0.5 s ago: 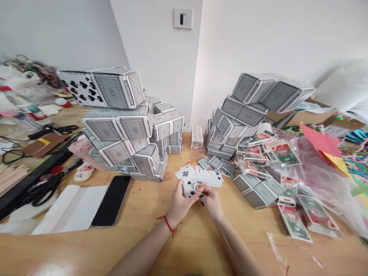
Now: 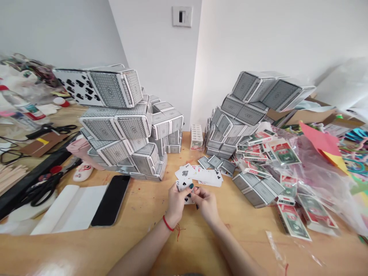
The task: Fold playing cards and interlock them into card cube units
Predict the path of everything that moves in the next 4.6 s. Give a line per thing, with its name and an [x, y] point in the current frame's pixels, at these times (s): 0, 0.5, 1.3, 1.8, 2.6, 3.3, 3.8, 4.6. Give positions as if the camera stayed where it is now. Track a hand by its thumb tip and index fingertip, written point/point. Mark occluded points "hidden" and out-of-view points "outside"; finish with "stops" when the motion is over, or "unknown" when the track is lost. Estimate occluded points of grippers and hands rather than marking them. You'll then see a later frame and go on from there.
folded two of spades card pair: [187, 191] [192, 189] [192, 193] [193, 193] [191, 199] [189, 196] [188, 199] [194, 183]
left hand: [192, 187]/[189, 186] [189, 186]/[190, 178] [187, 185]/[190, 178] [187, 185]/[189, 181] [187, 188]/[190, 191] [189, 184]/[191, 187] stops
right hand: [190, 194]/[196, 200] [197, 189]/[198, 182] [200, 185]/[196, 184] [199, 186]/[196, 184] [198, 184]/[198, 194] [194, 192]/[191, 193] [191, 194]/[186, 197] [202, 184]/[199, 186]

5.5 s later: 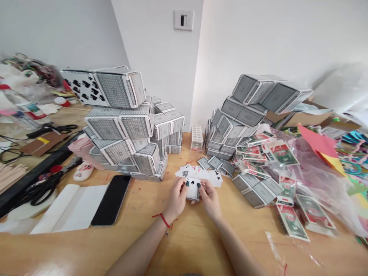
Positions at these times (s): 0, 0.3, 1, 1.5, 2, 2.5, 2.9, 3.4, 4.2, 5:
folded two of spades card pair: [193, 189] [191, 192] [188, 200] [191, 196] [190, 196] [192, 186] [190, 185] [193, 192] [193, 184] [197, 187]
left hand: [188, 185]/[190, 186] [186, 186]/[189, 183] [184, 192]/[186, 195] [190, 187]/[192, 186] [190, 186]/[190, 191] [189, 188]/[189, 176] [183, 185]/[186, 174] [188, 187]/[194, 181] [182, 184]/[184, 177] [194, 197]/[193, 195]
right hand: [199, 185]/[196, 182] [197, 187]/[194, 184] [195, 189]/[189, 193] [194, 190]/[186, 191] [193, 191]/[188, 193] [196, 189]/[193, 184] [196, 188]/[192, 186] [196, 190]/[194, 190] [202, 183]/[198, 180] [203, 183]/[201, 178]

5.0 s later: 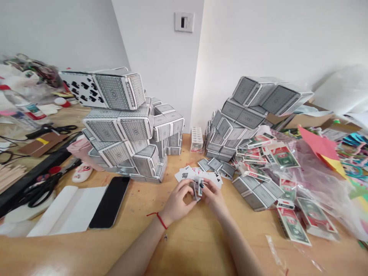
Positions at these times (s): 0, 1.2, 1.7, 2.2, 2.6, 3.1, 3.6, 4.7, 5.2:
left hand: [194, 200]/[193, 198] [190, 202]/[195, 196] [193, 202]/[193, 205] [194, 194]/[188, 194] [194, 197]/[191, 186] [194, 198]/[195, 180] [188, 194]/[193, 179] stops
right hand: [203, 186]/[201, 180] [194, 193]/[191, 187] [195, 193]/[198, 186] [192, 199]/[197, 182] [200, 192]/[202, 175] [199, 193]/[201, 175] [199, 188]/[195, 194] [198, 191]/[192, 188] [196, 193]/[193, 195]

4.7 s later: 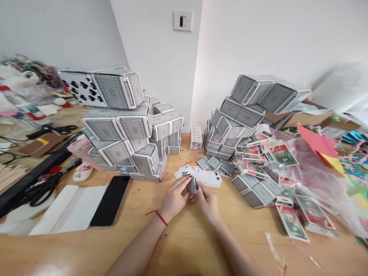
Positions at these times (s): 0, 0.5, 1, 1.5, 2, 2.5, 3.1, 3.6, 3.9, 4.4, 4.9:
folded two of spades card pair: [193, 186] [192, 187] [188, 193] [188, 192] [213, 166] stops
ace of spades card: [184, 173] [184, 173] [184, 173] [184, 173] [185, 174] [201, 176] [209, 177] [210, 181] [211, 181] [201, 181] [199, 183]
jack of hearts card: hidden hidden hidden hidden hidden [187, 171] [188, 172] [195, 177] [198, 179] [193, 187] [192, 186]
left hand: [187, 193]/[192, 178] [189, 194]/[194, 179] [182, 182]/[184, 189] [181, 181]/[182, 192] [183, 185]/[183, 175] [182, 186]/[187, 181] [189, 183]/[190, 179] [190, 188]/[196, 185] [196, 194]/[202, 193] [185, 183]/[186, 179] [185, 183]/[185, 180]
right hand: [197, 189]/[191, 187] [195, 191]/[192, 193] [189, 199]/[193, 201] [192, 196]/[194, 197] [222, 178]/[223, 174] [212, 179]/[206, 181] [216, 179]/[215, 184] [203, 183]/[199, 186] [205, 182]/[202, 188] [199, 186]/[199, 193] [199, 185]/[200, 194]

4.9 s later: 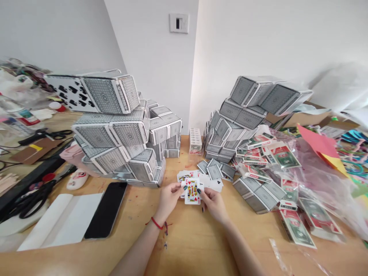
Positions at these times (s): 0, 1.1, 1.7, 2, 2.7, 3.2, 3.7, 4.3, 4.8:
ace of spades card: [200, 188] [201, 188] [202, 188] [200, 189] [198, 192] [195, 192] [194, 193] [195, 199] [196, 195]
jack of hearts card: [192, 192] [193, 192] [194, 192] [193, 193] [189, 195] [187, 195] [189, 194] [189, 199] [192, 202]
left hand: [185, 189]/[185, 185] [186, 189]/[186, 186] [188, 191]/[192, 188] [190, 191]/[191, 188] [186, 189]/[185, 194] [182, 188]/[181, 194] [186, 192]/[187, 198] [185, 191]/[184, 199] [189, 194]/[188, 202]
right hand: [200, 191]/[201, 200] [200, 191]/[202, 200] [201, 191]/[204, 203] [200, 192]/[203, 207] [197, 194]/[198, 207] [195, 195]/[195, 204] [192, 198]/[194, 208] [196, 198]/[194, 202] [195, 197]/[198, 200]

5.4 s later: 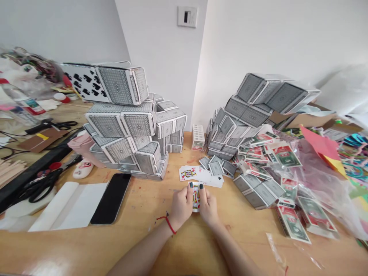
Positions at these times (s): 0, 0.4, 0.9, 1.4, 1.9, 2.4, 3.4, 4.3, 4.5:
ace of spades card: [200, 188] [202, 187] [204, 186] [200, 184] [201, 188] [200, 191] [200, 197] hidden hidden
jack of hearts card: [195, 196] [197, 197] [197, 188] [195, 187] [195, 190] [193, 192] [193, 196] [191, 192] [191, 192]
left hand: [192, 188]/[191, 200] [193, 187]/[190, 201] [192, 185]/[193, 178] [189, 184]/[189, 175] [189, 184]/[189, 179] [190, 183]/[190, 179] [191, 185]/[194, 182] [190, 185]/[191, 189] [189, 185]/[189, 190]
right hand: [199, 188]/[200, 200] [201, 188]/[206, 203] [203, 183]/[198, 182] [203, 184]/[201, 175] [202, 186]/[202, 182] [201, 186]/[198, 183] [202, 187]/[200, 193] [195, 192]/[191, 193] [195, 193]/[190, 192]

